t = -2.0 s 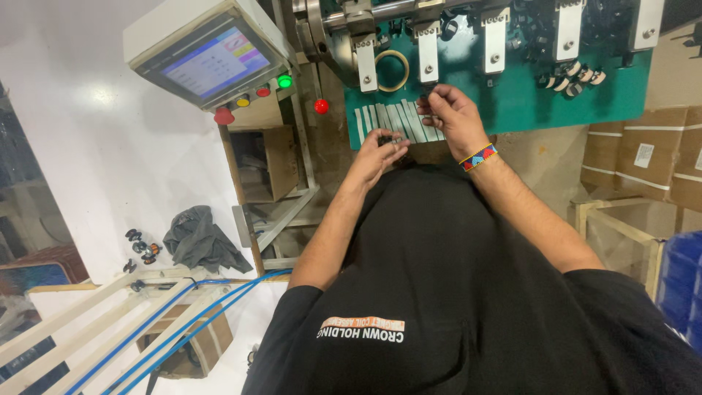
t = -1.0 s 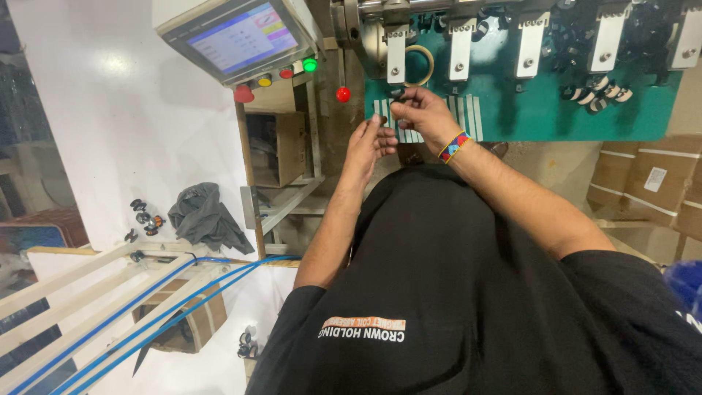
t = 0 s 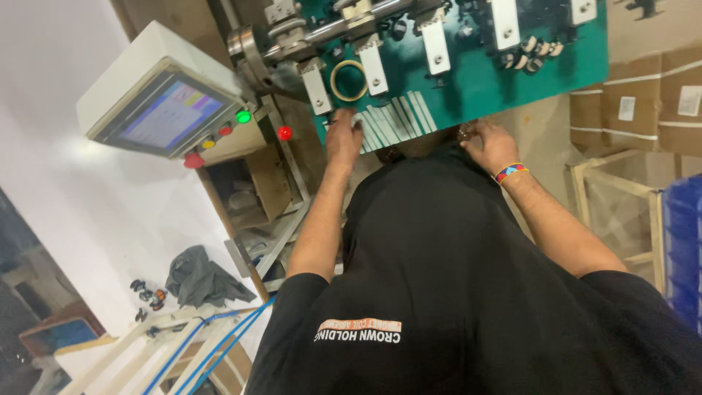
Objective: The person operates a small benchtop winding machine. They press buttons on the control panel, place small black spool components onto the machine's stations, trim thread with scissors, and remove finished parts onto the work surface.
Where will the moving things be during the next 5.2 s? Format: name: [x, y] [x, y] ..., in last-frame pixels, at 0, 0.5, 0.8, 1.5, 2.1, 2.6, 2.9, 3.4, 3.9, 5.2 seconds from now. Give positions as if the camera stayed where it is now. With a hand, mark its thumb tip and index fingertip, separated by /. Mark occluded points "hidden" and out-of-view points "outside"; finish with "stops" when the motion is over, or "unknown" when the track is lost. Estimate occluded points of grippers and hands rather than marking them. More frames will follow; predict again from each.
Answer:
roll of masking tape: [349, 80] [350, 82] [380, 125] [417, 232] [406, 231] [403, 244] [396, 235] [388, 250] [378, 275] [541, 144]
bunch of taped wound bobbins: [530, 54] [530, 54] [530, 54] [547, 42] [548, 43] [546, 25] [507, 76] [354, 245] [316, 363] hidden
left hand: [360, 120]/[357, 108] [367, 98]/[360, 91] [393, 133]/[384, 129] [423, 227]/[413, 230] [414, 229]/[405, 230] [410, 239]/[403, 241] [404, 231]/[397, 231] [399, 250]/[393, 246] [383, 274]/[377, 267] [529, 102]/[520, 97]
right hand: [464, 144]/[470, 134] [512, 78]/[533, 45] [500, 64]/[519, 31] [533, 61]/[535, 43] [530, 69]/[535, 44] [523, 37]/[529, 22] [491, 56]/[489, 54] [361, 250]/[353, 241] [324, 342]/[308, 343] [536, 132]/[528, 147]

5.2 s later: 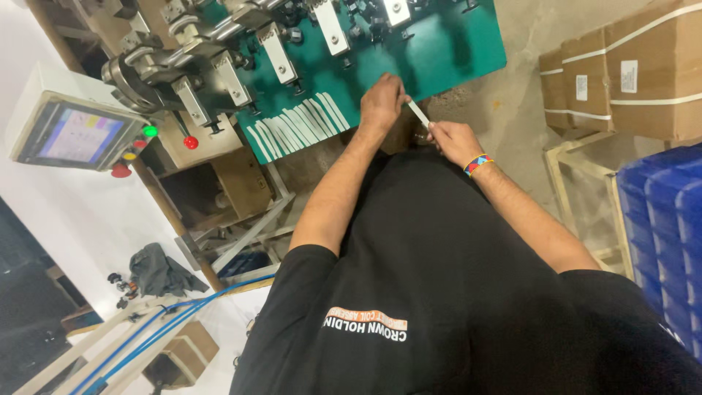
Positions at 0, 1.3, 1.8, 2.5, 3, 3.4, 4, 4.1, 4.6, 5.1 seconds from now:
roll of masking tape: [434, 134] [425, 126] [425, 133] [414, 128] [419, 123] [420, 123] [409, 123] stops
left hand: [412, 94]/[401, 90] [411, 113]/[399, 95] [408, 88]/[393, 81] [404, 72]/[396, 65] [402, 72]/[391, 59] [400, 73]/[391, 52] [403, 110]/[393, 103] [398, 90]/[388, 85] [395, 78]/[382, 57] [395, 79]/[380, 56]
right hand: [429, 123]/[428, 137] [413, 131]/[416, 128] [414, 134]/[419, 126] [408, 98]/[406, 119] [414, 106]/[411, 120] [411, 109]/[419, 119] [402, 120]/[402, 127] [408, 111]/[402, 125] [397, 102]/[397, 123] [403, 101]/[402, 116]

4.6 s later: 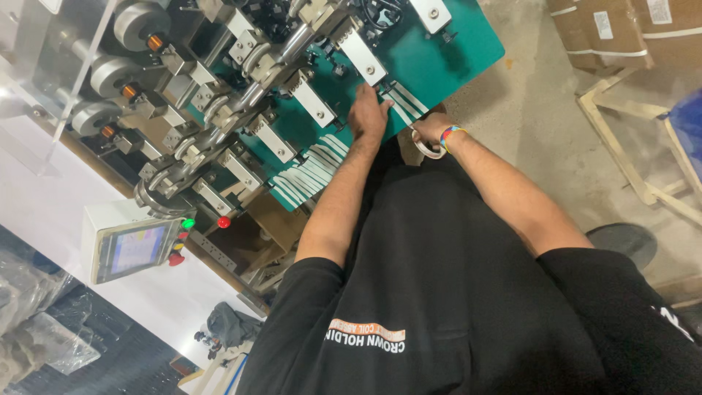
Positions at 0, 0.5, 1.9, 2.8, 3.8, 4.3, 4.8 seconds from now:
roll of masking tape: [428, 144] [426, 143] [426, 152] [410, 146] [406, 157] [406, 152] [408, 167]
left hand: [395, 98]/[375, 83] [394, 99]/[374, 82] [389, 104]/[375, 90] [379, 105]/[368, 101] [370, 108]/[364, 111] [373, 121]/[356, 107] [386, 141]/[375, 140]
right hand: [403, 121]/[409, 140] [409, 122]/[412, 134] [401, 134]/[406, 149] [394, 128]/[397, 143] [393, 139]/[391, 153] [392, 146]/[403, 151] [395, 159]/[396, 165]

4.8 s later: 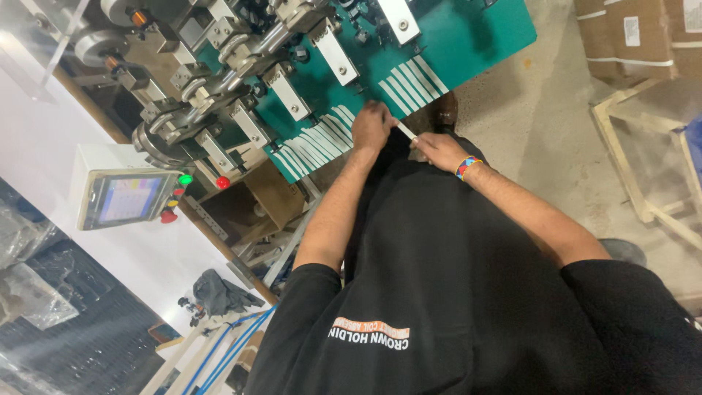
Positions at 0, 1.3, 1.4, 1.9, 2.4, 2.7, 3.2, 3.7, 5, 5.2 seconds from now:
roll of masking tape: [419, 147] [401, 151] [399, 151] [403, 141] [409, 150] [395, 151] [393, 140] [408, 154] [397, 148] [398, 148]
left hand: [400, 119]/[389, 116] [389, 142]/[378, 126] [394, 143]/[383, 135] [373, 95]/[367, 82] [371, 120]/[356, 96] [387, 147]/[378, 140] [368, 105]/[360, 96] [368, 108]/[355, 88] [359, 107]/[349, 103] [355, 108]/[348, 99]
right hand: [408, 137]/[407, 144] [378, 159]/[385, 148] [377, 156]/[384, 149] [389, 122]/[391, 133] [390, 150]/[399, 147] [375, 156]/[381, 147] [381, 124]/[381, 139] [380, 133]/[384, 148] [382, 145]/[391, 155] [382, 139]/[392, 149]

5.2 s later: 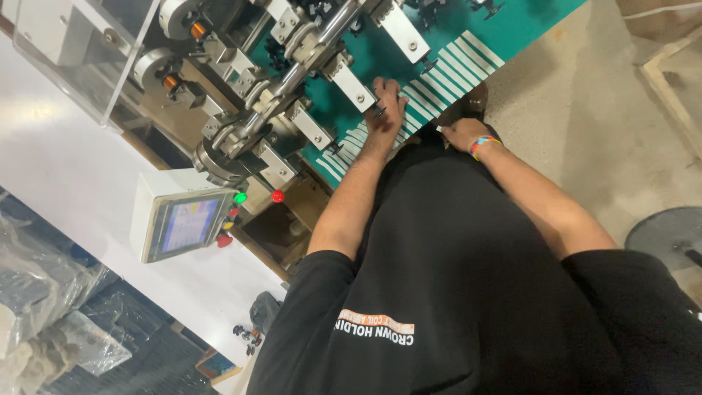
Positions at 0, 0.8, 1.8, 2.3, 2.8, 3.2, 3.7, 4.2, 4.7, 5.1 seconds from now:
roll of masking tape: [446, 136] [440, 139] [447, 136] [422, 95] [311, 91] stops
left hand: [406, 97]/[397, 88] [403, 100]/[396, 97] [395, 121]/[383, 112] [380, 186]/[378, 188] [391, 196]/[392, 195] [390, 200]/[384, 191] [406, 156]/[398, 144] [417, 142]/[402, 136] [438, 136]/[410, 134] [440, 133]/[415, 131]
right hand: [435, 127]/[445, 137] [432, 126]/[429, 139] [432, 142]/[442, 140] [407, 128]/[411, 117] [418, 134]/[422, 121] [499, 100]/[503, 95] [534, 85]/[531, 74] [546, 49]/[542, 45] [555, 39]/[553, 31] [560, 39]/[555, 34]

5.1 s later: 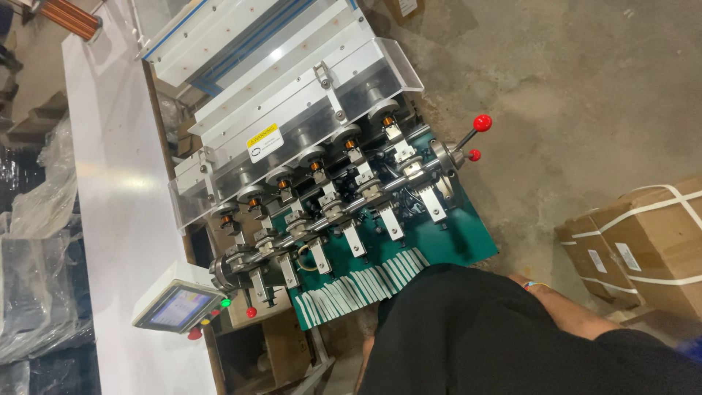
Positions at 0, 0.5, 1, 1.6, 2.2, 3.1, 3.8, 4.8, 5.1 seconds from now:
left hand: [391, 323]/[377, 314] [388, 324]/[376, 317] [384, 326]/[373, 319] [382, 328]/[374, 321] [381, 327]/[374, 321] [379, 324]/[376, 319] [377, 323]/[377, 318] [378, 341]/[377, 334] [380, 341]/[376, 331]
right hand: [485, 286]/[486, 282] [484, 287]/[485, 283] [476, 285]/[475, 283] [476, 284]/[478, 280] [476, 285]/[477, 281] stops

